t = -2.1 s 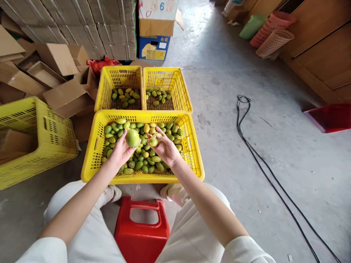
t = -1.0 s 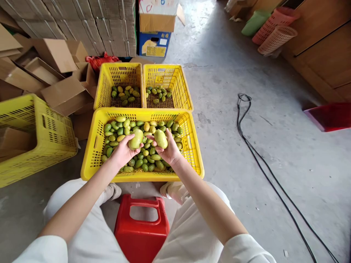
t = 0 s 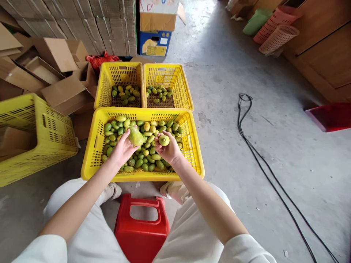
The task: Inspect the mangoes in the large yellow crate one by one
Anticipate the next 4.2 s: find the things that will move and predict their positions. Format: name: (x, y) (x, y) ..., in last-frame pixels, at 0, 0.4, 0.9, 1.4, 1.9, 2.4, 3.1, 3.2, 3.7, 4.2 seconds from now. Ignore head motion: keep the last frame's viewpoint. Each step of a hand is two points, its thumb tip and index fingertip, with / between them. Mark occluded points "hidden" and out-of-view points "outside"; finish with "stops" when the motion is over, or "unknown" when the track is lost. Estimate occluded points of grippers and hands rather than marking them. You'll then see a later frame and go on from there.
smaller green mango: (163, 140) (156, 137) (160, 134) (158, 132) (161, 134) (160, 136) (157, 135) (158, 134) (165, 138) (166, 139)
left hand: (130, 128)/(133, 124) (130, 130)/(135, 126) (135, 132)/(137, 126) (131, 130)/(133, 125) (134, 131)/(141, 131) (142, 133)/(138, 134) (125, 121)/(134, 123) (125, 122)/(134, 122) (125, 127)/(132, 125) (132, 126)/(134, 128)
right hand: (158, 128)/(161, 135) (156, 128)/(157, 131) (159, 125)/(156, 127) (158, 128)/(163, 126) (163, 125)/(160, 124) (160, 127)/(157, 131) (157, 128)/(161, 131) (158, 128)/(162, 131) (167, 130)/(162, 126) (164, 129)/(164, 129)

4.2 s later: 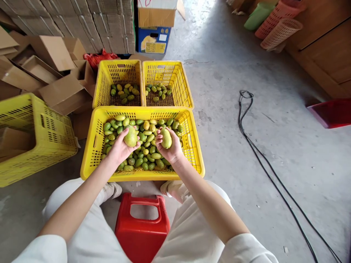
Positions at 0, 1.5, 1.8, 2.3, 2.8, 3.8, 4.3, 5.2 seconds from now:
larger green mango: (130, 136) (120, 133) (123, 133) (126, 138) (124, 134) (134, 139) (129, 140) (130, 137)
left hand: (131, 125)/(133, 127) (118, 130)/(116, 130) (120, 129)/(120, 128) (123, 132)/(120, 128) (119, 127)/(122, 122) (131, 134)/(126, 133) (126, 128)/(128, 131) (126, 127)/(126, 122)
right hand: (163, 128)/(163, 127) (170, 133)/(173, 131) (169, 127)/(167, 128) (173, 126)/(169, 130) (166, 129)/(166, 131) (167, 131)/(166, 131) (168, 131)/(168, 134) (167, 138)/(173, 132)

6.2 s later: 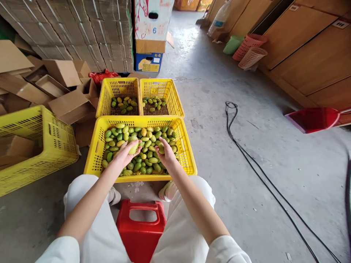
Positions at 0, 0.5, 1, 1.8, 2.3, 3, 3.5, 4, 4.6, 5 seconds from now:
larger green mango: (133, 146) (139, 145) (137, 145) (139, 143) (134, 144) (138, 140) (131, 141) (138, 142) (137, 141) (130, 143)
smaller green mango: (161, 148) (159, 145) (158, 145) (157, 137) (153, 143) (156, 140) (156, 141) (157, 142) (162, 140) (159, 140)
left hand: (138, 139)/(136, 139) (139, 138)/(139, 139) (140, 136)/(141, 140) (137, 136)/(135, 135) (134, 134)/(136, 134) (136, 134)/(136, 136) (126, 130)/(136, 133) (136, 135)/(139, 136) (135, 133)/(133, 136) (128, 130)/(131, 135)
right hand: (155, 136)/(160, 139) (159, 135)/(158, 138) (158, 136)/(156, 138) (156, 129)/(157, 138) (153, 136)/(156, 132) (155, 132)/(156, 134) (157, 136)/(157, 132) (157, 135)/(156, 133) (162, 130)/(161, 137) (161, 133)/(158, 137)

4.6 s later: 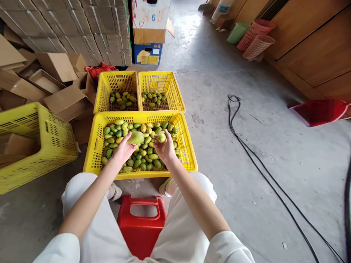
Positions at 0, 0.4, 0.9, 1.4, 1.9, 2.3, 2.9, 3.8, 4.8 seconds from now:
larger green mango: (136, 138) (128, 140) (130, 141) (132, 144) (132, 143) (132, 143) (132, 142) stops
smaller green mango: (161, 137) (159, 136) (157, 139) (157, 139) (155, 141) (156, 140) (155, 141) (152, 141) (152, 136)
left hand: (133, 129)/(131, 134) (126, 127)/(129, 132) (126, 131)/(134, 132) (135, 135)/(133, 135) (131, 133)/(135, 135) (130, 135)/(132, 136) (129, 138)/(133, 135) (128, 132)/(135, 134) (134, 132)/(132, 134)
right hand: (162, 126)/(160, 134) (161, 129)/(158, 134) (160, 127)/(156, 134) (158, 128)/(151, 132) (152, 130)/(153, 134) (155, 130)/(153, 135) (155, 129)/(152, 134) (153, 138)/(154, 135) (153, 132)/(157, 134)

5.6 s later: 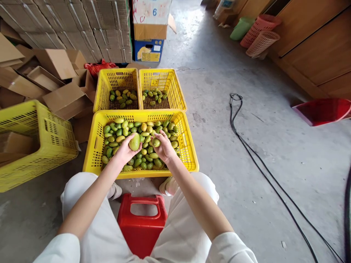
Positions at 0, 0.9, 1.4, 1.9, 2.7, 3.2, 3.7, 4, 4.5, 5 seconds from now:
smaller green mango: (155, 142) (157, 138) (154, 136) (155, 141) (155, 138) (155, 137) (151, 135) (158, 137) (157, 136) (158, 139)
left hand: (136, 135)/(135, 133) (128, 134)/(135, 134) (137, 133)/(135, 133) (134, 136)/(136, 133) (136, 135)/(137, 133) (135, 130)/(136, 134) (137, 137)/(138, 133) (138, 137)/(138, 135) (136, 136)/(140, 135) (137, 133)/(137, 135)
right hand: (154, 133)/(162, 133) (157, 127)/(153, 131) (154, 127)/(153, 132) (152, 134)/(158, 132) (155, 129)/(155, 131) (154, 126)/(153, 134) (154, 132)/(156, 128) (159, 128)/(156, 130) stops

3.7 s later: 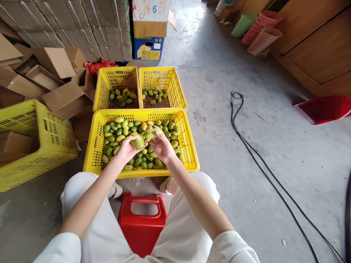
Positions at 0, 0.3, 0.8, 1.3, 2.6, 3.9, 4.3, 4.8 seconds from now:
smaller green mango: (151, 134) (158, 136) (157, 135) (158, 138) (156, 139) (153, 140) (157, 144) (159, 141)
right hand: (154, 131)/(156, 127) (159, 127)/(156, 130) (159, 125)/(155, 130) (158, 125)/(154, 130) (157, 128)/(153, 132) (155, 127)/(151, 133) (153, 127)/(155, 136) (159, 126)/(156, 135)

